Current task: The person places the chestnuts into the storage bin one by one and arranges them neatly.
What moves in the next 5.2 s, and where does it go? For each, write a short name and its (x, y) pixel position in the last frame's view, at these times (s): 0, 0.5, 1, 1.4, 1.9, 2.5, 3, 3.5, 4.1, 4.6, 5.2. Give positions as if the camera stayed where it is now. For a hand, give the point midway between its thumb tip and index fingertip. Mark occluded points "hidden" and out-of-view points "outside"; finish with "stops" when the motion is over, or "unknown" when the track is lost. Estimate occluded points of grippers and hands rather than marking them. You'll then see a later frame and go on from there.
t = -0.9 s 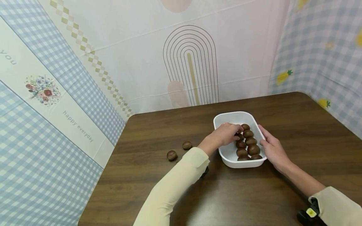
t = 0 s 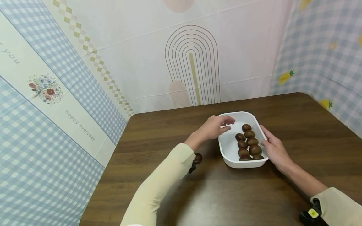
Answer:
dark brown chestnut: (197, 158) (197, 158) (197, 158) (197, 158) (197, 158) (196, 160) (196, 155) (200, 140) (218, 129) (228, 126) (234, 126)
left hand: (234, 125) (213, 125) (201, 133) (197, 141) (198, 153) (199, 159) (199, 155) (204, 140) (222, 129) (231, 126) (236, 126)

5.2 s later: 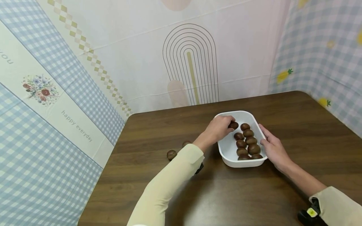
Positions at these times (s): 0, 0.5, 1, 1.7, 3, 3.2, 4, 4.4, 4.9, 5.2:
left hand: (235, 125) (237, 125) (237, 128) (238, 126) (200, 120) (196, 125) (190, 141) (190, 144) (191, 144) (192, 141)

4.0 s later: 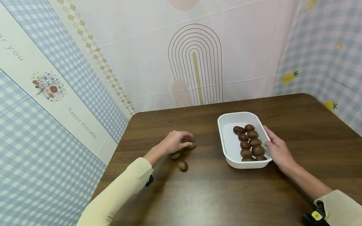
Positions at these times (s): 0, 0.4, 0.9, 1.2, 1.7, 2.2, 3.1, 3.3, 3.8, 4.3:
brown chestnut: (191, 145) (191, 144) (191, 144) (192, 142) (199, 134) (213, 133) (236, 147) (238, 150) (239, 154) (237, 157)
left hand: (194, 140) (194, 143) (194, 144) (195, 141) (202, 134) (217, 134) (239, 148) (240, 150) (241, 154) (240, 157)

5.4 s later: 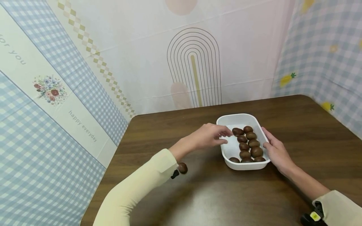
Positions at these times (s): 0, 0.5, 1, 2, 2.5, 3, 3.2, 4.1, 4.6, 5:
brown chestnut: (183, 168) (183, 168) (183, 168) (183, 168) (183, 166) (185, 167) (187, 165) (214, 146) (223, 140) (229, 141)
left hand: (231, 139) (207, 131) (193, 140) (187, 161) (187, 166) (189, 166) (192, 164) (219, 148) (228, 142) (234, 142)

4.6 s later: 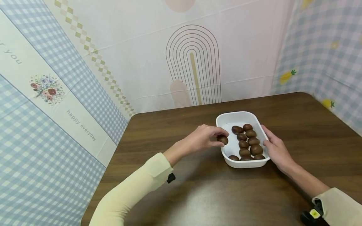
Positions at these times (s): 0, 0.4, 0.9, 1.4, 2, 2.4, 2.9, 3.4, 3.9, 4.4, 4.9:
brown chestnut: (223, 139) (229, 140) (233, 143) (234, 149) (234, 151) stops
left hand: (228, 141) (234, 141) (237, 144) (239, 150) (240, 153) (238, 143) (217, 129) (190, 131) (177, 141) (177, 152) (180, 158)

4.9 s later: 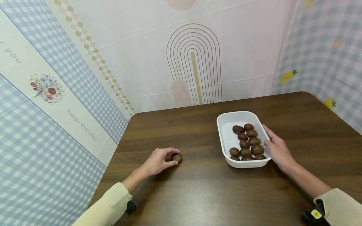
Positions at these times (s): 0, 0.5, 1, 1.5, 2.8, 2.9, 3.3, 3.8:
brown chestnut: (177, 158) (190, 156) (210, 143) (225, 137) (237, 142) (237, 142) stops
left hand: (180, 157) (195, 157) (214, 145) (229, 138) (241, 142) (241, 143) stops

